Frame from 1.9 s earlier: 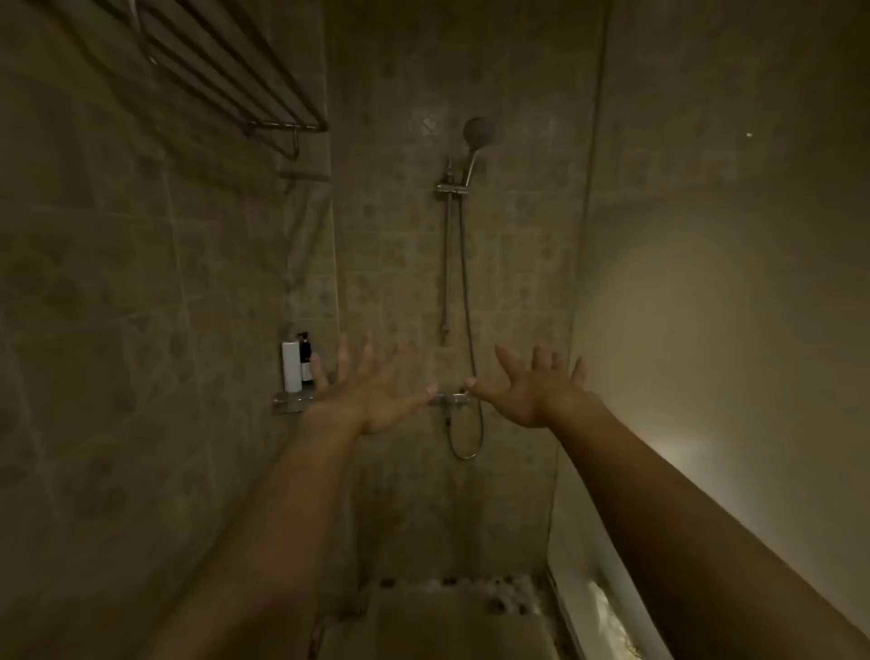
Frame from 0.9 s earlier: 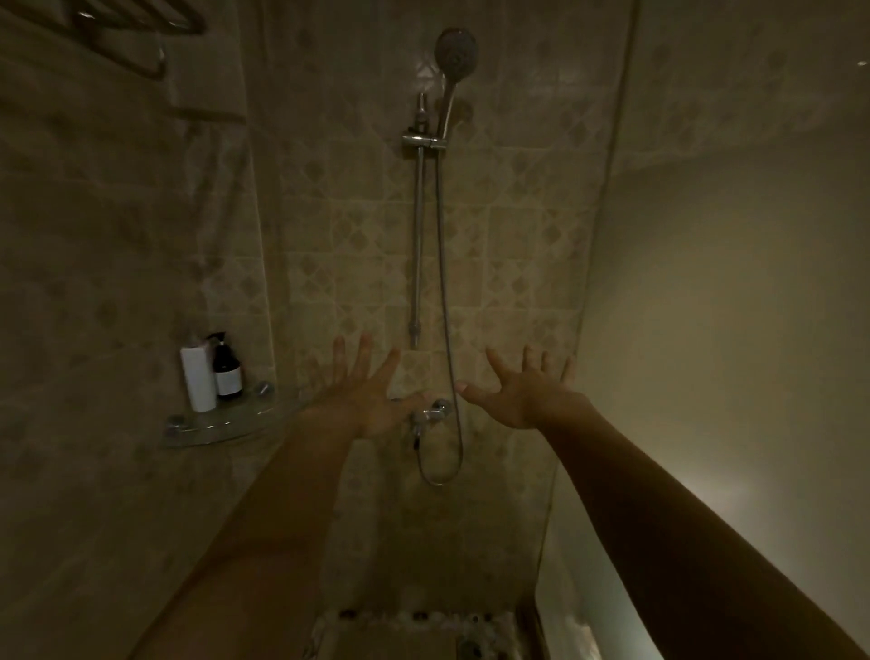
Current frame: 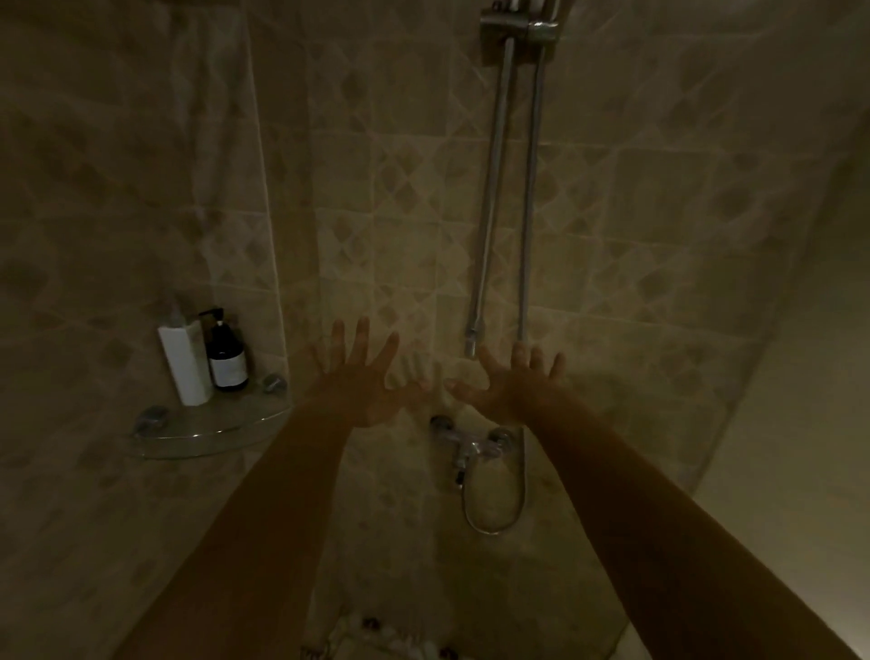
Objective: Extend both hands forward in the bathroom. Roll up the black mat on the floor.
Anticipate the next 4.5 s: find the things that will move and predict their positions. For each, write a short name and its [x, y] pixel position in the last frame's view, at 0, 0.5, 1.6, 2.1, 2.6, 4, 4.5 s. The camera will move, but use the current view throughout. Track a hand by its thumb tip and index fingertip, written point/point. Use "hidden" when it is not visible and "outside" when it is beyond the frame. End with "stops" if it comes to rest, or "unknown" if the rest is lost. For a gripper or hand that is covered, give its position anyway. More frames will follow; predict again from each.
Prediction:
left hand: [430, 382]/[396, 329] [317, 332]/[274, 297] outside unknown
right hand: [448, 380]/[480, 340] [319, 336]/[334, 303] outside unknown

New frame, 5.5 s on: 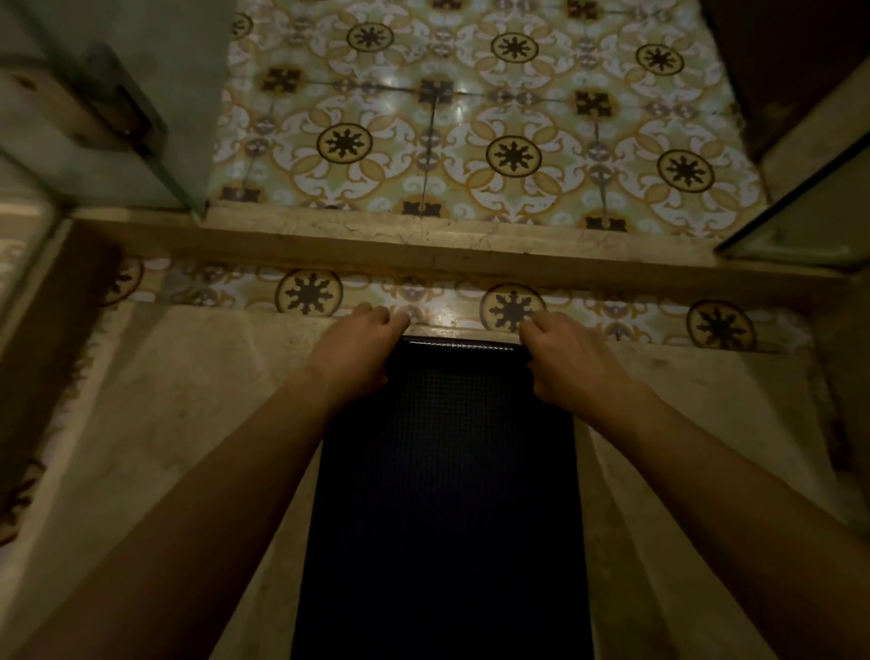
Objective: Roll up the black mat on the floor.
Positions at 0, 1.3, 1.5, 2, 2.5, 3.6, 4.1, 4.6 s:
black rubber mat: [447, 510] [448, 540] [448, 548] [448, 554] [447, 554] [447, 562] [447, 570] [446, 581]
left hand: [387, 360]/[402, 319] [386, 387]/[389, 373] [377, 378]/[385, 372] [381, 399]/[390, 386] [370, 390]/[385, 377] [367, 408]/[390, 382] [362, 417]/[386, 396] [358, 426]/[374, 419]
right hand: [540, 369]/[533, 345] [546, 397]/[525, 375] [540, 393]/[523, 377] [535, 402]/[524, 386] [533, 405]/[520, 383] [539, 417]/[527, 391] [544, 427]/[522, 407] [548, 434]/[530, 413]

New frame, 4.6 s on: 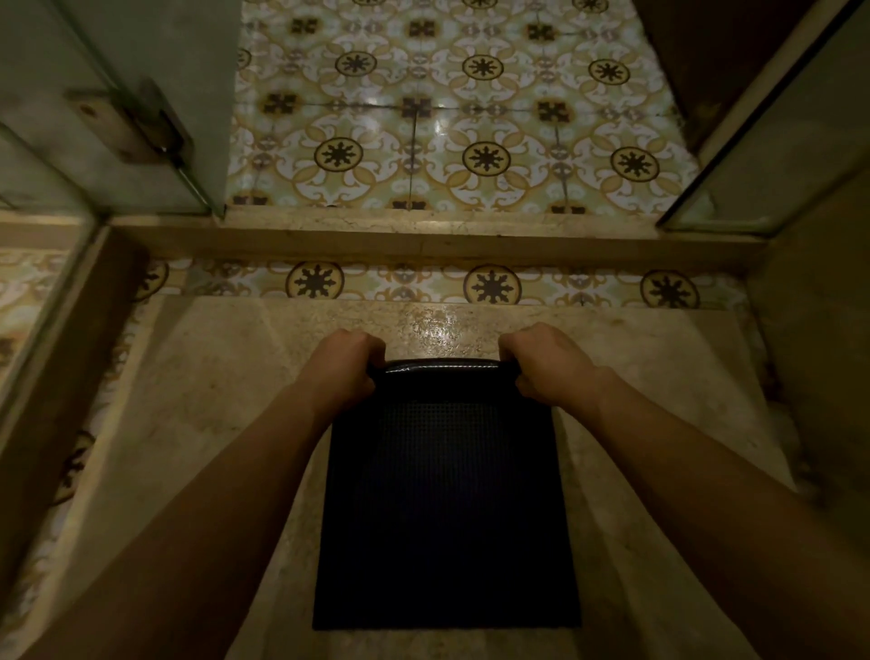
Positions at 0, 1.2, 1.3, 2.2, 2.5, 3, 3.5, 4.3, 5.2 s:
black rubber mat: [444, 490] [444, 497] [445, 499] [444, 503] [444, 505] [444, 507] [445, 515] [448, 456] [447, 468]
left hand: [365, 378]/[379, 372] [367, 396]/[383, 375] [370, 398]/[385, 378] [369, 406]/[381, 392] [369, 411]/[380, 395] [364, 410]/[380, 397] [371, 427]/[387, 401] [373, 378]/[381, 366] [373, 398]/[383, 384]
right hand: [523, 375]/[508, 361] [524, 397]/[511, 376] [523, 400]/[514, 380] [518, 417]/[514, 391] [517, 418]/[514, 395] [527, 410]/[514, 398] [523, 431]/[509, 406] [523, 388]/[512, 360] [520, 403]/[512, 383]

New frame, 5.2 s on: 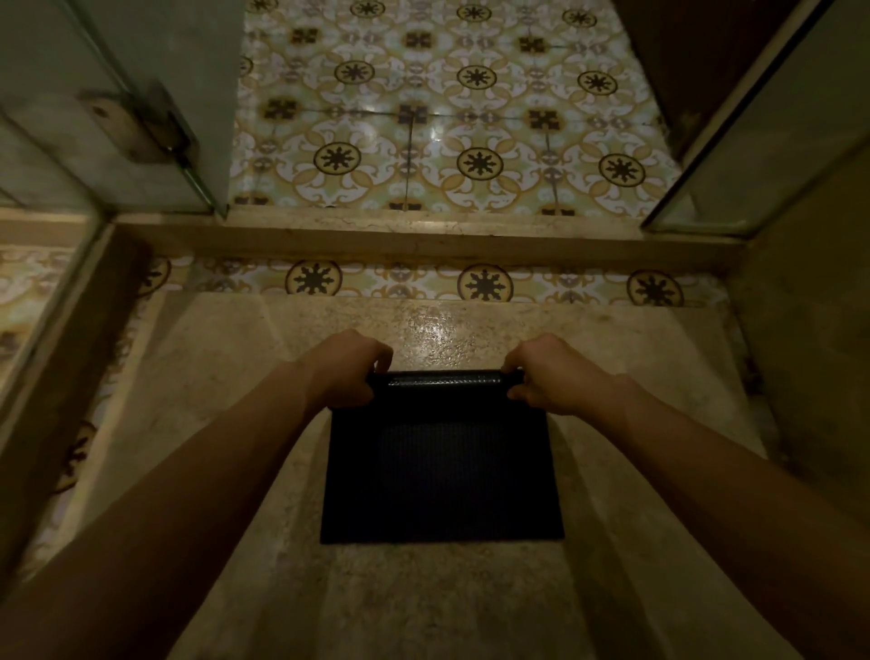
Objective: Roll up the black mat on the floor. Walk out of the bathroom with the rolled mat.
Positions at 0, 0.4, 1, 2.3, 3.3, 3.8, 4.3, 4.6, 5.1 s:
black rubber mat: [440, 455] [441, 460] [441, 465] [448, 430] [449, 453] [450, 478] [472, 429] hidden hidden
left hand: [369, 387]/[379, 374] [366, 389]/[379, 384] [368, 410]/[387, 388] [362, 404]/[381, 383] [367, 460]/[384, 413] [370, 510]/[383, 452] [340, 449]/[390, 380] unknown
right hand: [510, 392]/[503, 374] [509, 404]/[502, 368] [509, 422]/[508, 397] [531, 405]/[518, 388] [535, 458]/[518, 415] [535, 508]/[527, 457] [591, 499]/[593, 422] unknown

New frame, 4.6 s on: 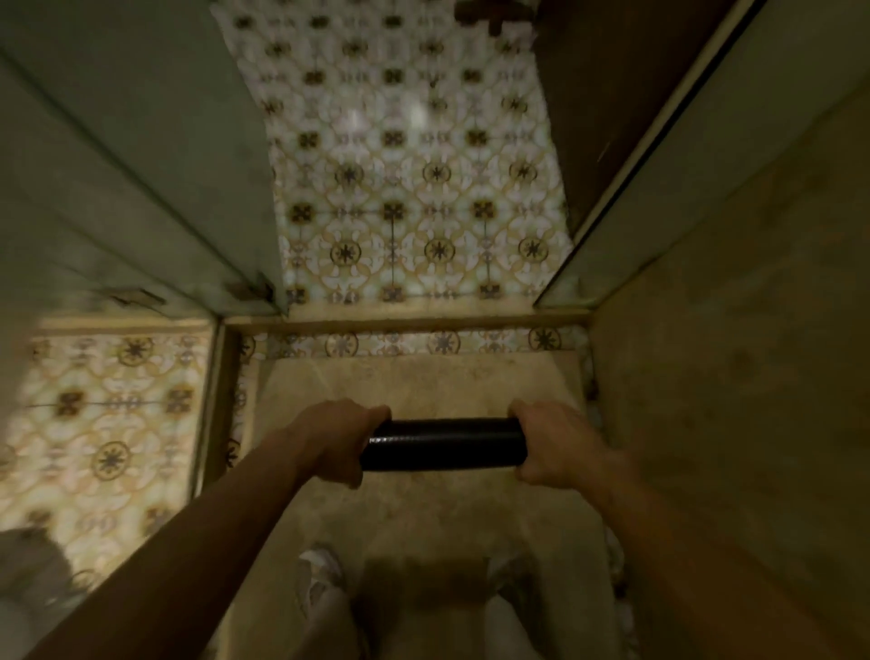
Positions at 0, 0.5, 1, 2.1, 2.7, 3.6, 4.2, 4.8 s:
black rubber mat: [443, 444] [586, 334] outside outside outside outside outside outside
left hand: [355, 481]/[382, 431] [360, 413]/[420, 285] outside outside outside outside outside outside
right hand: [519, 471]/[512, 428] [832, 369]/[776, 282] outside outside outside outside outside outside

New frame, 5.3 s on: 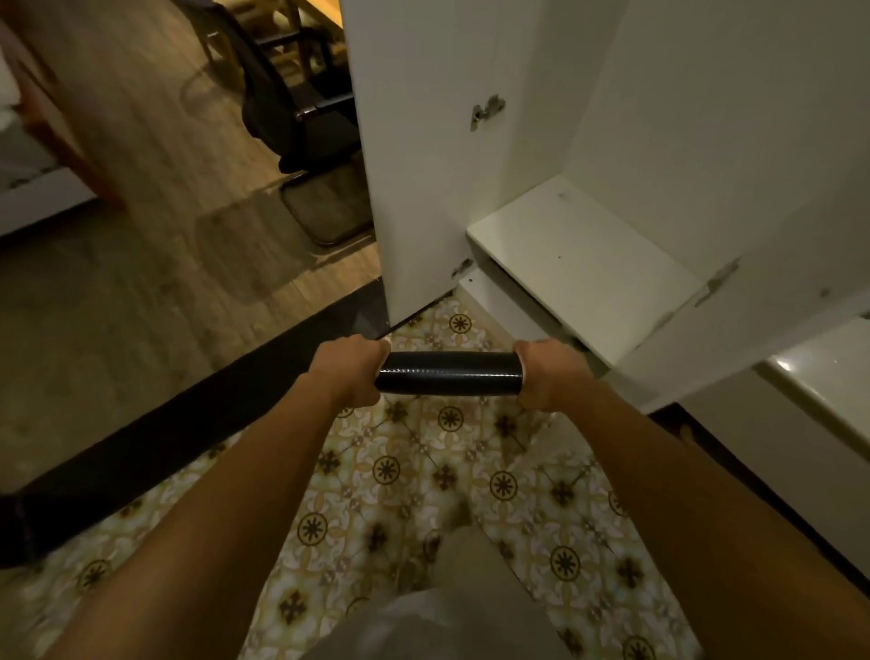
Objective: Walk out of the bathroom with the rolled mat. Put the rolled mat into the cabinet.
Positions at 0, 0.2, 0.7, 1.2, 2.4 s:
black rubber mat: [450, 373] [458, 328] [506, 228] [581, 152] [588, 193]
left hand: [375, 392]/[382, 362] [392, 342]/[400, 318] [456, 229]/[457, 206] [533, 130]/[530, 136] [568, 172]/[559, 178]
right hand: [518, 396]/[514, 366] [518, 345]/[517, 322] [557, 269]/[561, 248] [623, 173]/[635, 176] [617, 205]/[619, 212]

